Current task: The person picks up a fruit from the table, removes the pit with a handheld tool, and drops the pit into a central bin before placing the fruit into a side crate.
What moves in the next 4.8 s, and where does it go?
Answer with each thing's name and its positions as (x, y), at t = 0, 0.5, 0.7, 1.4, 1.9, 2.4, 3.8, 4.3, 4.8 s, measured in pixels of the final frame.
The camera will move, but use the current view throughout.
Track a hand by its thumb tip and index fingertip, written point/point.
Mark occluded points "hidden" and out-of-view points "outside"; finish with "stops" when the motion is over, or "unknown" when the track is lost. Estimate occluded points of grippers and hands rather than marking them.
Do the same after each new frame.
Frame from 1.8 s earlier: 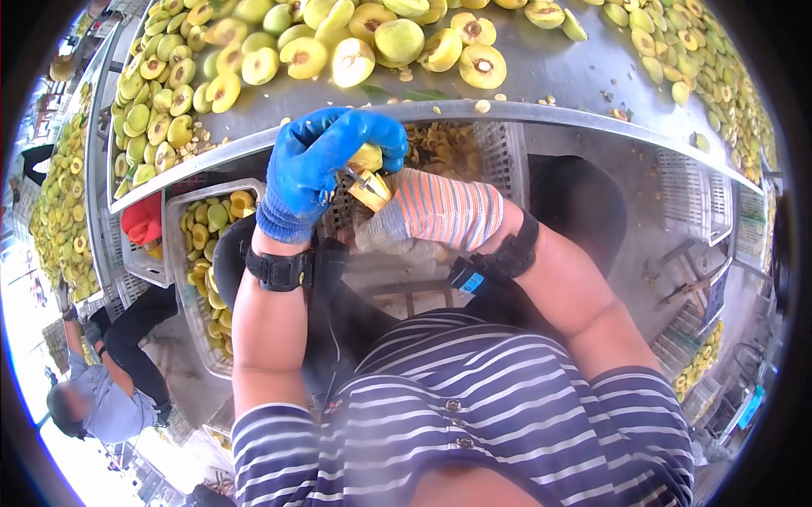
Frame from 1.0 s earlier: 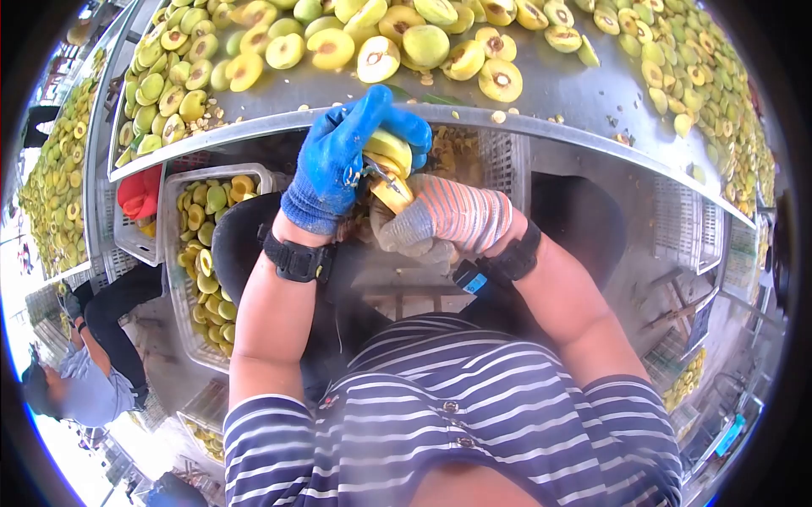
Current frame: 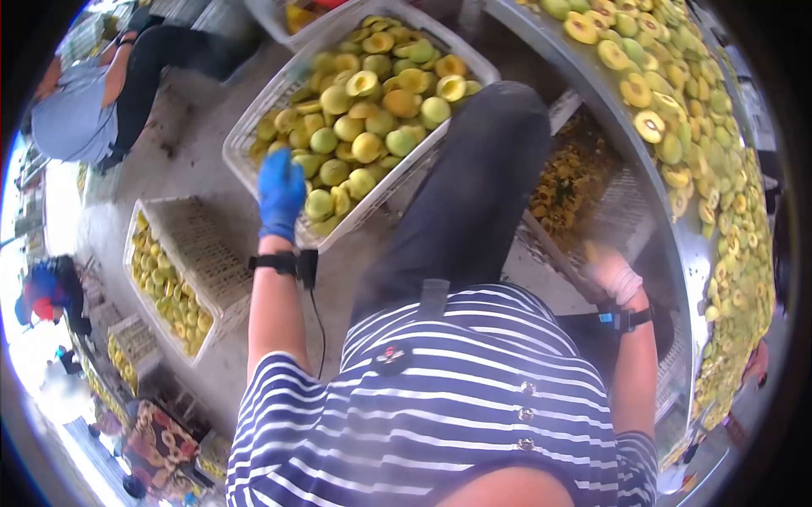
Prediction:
wooden-handled pitting tool: (593, 252) (629, 203) (649, 206) (667, 210) (647, 199) (617, 224) (669, 203) (644, 189) (635, 186)
yellow-green plum half: (636, 90) (636, 90) (640, 93) (684, 185) (671, 183) (659, 140) hidden hidden hidden
yellow-green plum half: (613, 55) (613, 55) (613, 55) (613, 55) (613, 55) (613, 55) (693, 186) (685, 188) (686, 183)
left hand: (297, 165)/(286, 150) (620, 50)/(619, 24) (644, 98)/(650, 76) (706, 184)/(705, 180) (693, 168)/(690, 183) (688, 114)/(685, 133) (688, 170)/(694, 166) (688, 169)/(680, 180) (684, 156)/(682, 168)
right hand: (589, 264)/(586, 250) (619, 217)/(623, 206) (640, 216)/(641, 204) (660, 215)/(660, 201) (633, 212)/(628, 198) (618, 243)/(617, 236) (660, 207)/(671, 192) (647, 207)/(648, 202) (632, 191)/(627, 183)

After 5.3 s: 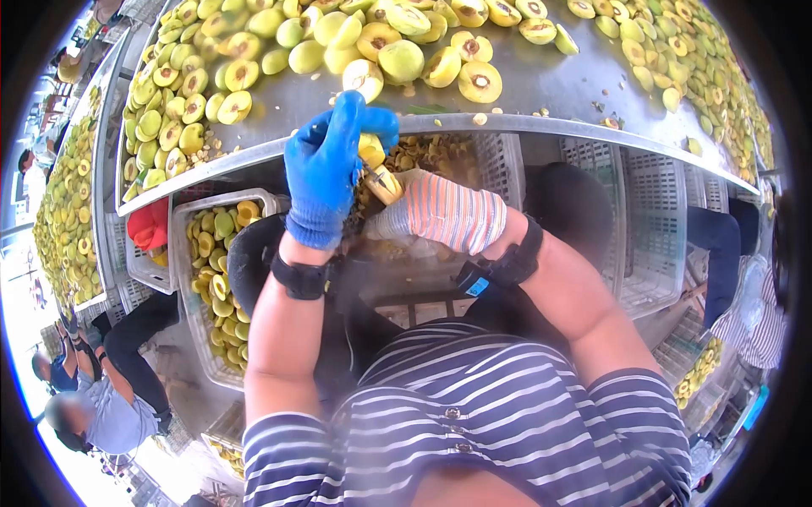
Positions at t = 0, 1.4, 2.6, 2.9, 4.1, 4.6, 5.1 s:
wooden-handled pitting tool: (382, 185) (408, 209) (394, 172) (386, 179) (406, 201) (388, 172) (396, 185)
pale yellow plum half: (363, 79) (363, 79) (363, 155) (366, 147) hidden hidden hidden
yellow-green plum half: (242, 75) (242, 75) (242, 75) (242, 75) (242, 75) (300, 137) (360, 165)
left hand: (344, 100)/(388, 125) (195, 223)/(198, 219) (326, 115)/(371, 108) (325, 108)/(378, 117) (205, 129)/(198, 119) (282, 113)/(289, 108) (348, 128)/(369, 108)
right hand: (369, 236)/(375, 232) (407, 235)/(418, 211) (392, 196)/(398, 179) (376, 209)/(371, 198) (411, 222)/(421, 199) (377, 207)/(384, 179) (404, 206)/(405, 186)

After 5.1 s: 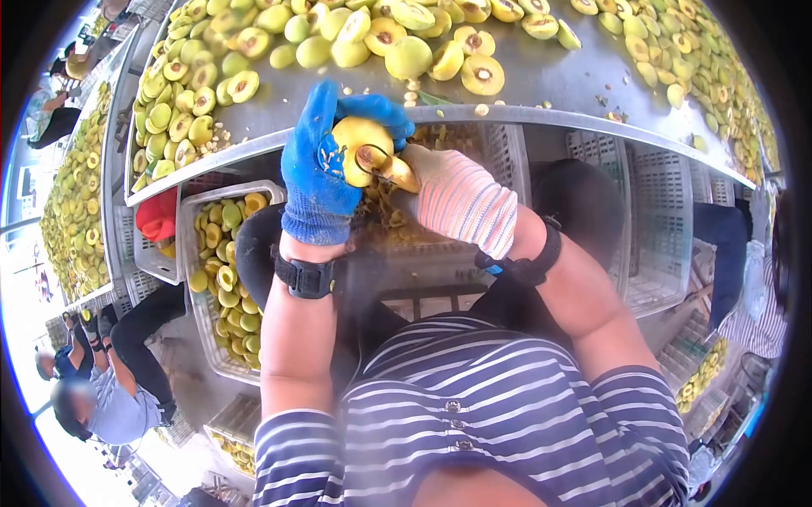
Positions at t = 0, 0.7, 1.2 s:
left hand: (350, 113)/(371, 96) (373, 117)/(395, 116) (343, 104)/(387, 99)
right hand: (406, 193)/(407, 174) (401, 198)/(407, 183) (380, 218)/(379, 211)

